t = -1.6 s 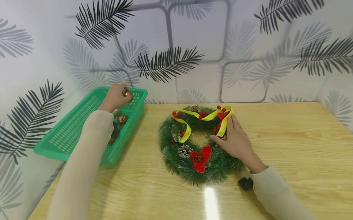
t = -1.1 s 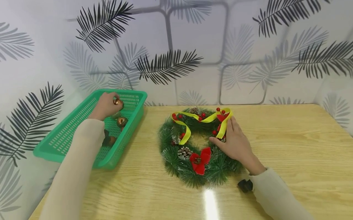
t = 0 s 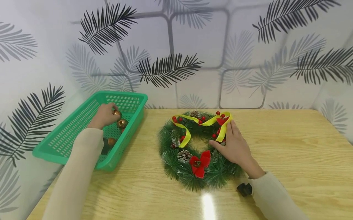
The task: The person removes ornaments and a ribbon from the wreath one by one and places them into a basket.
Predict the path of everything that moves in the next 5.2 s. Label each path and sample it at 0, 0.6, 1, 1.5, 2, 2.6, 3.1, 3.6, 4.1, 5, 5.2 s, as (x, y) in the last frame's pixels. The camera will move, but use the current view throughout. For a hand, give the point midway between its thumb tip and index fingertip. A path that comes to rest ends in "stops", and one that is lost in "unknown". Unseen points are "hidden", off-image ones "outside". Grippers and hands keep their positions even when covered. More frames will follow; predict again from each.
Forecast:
shiny copper ball ornament: (116, 112) (124, 121) stops
yellow ribbon: (196, 120) (196, 120) (196, 120) (196, 120) (196, 120) (196, 120) (196, 120) (195, 121) (193, 119) (188, 114) (190, 111)
left hand: (123, 113) (126, 112) (132, 107) (139, 100) (159, 100) (183, 106) (192, 114) (192, 119) (187, 116) (173, 108) (176, 106)

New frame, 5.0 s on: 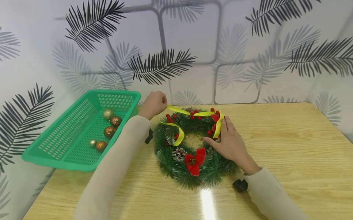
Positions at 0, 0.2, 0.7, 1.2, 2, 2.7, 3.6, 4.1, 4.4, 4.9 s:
yellow ribbon: (182, 111) (184, 108) (194, 102) (194, 99) (189, 119) (191, 84) (173, 63) (148, 54) (125, 57) (89, 58)
left hand: (166, 106) (170, 104) (186, 97) (190, 97) (182, 117) (187, 86) (166, 63) (134, 51) (116, 51) (78, 51)

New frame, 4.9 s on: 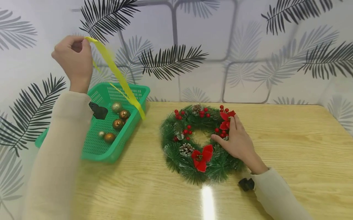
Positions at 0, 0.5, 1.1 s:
yellow ribbon: (103, 51) (84, 50) (110, 79)
left hand: (94, 44) (75, 44) (107, 76)

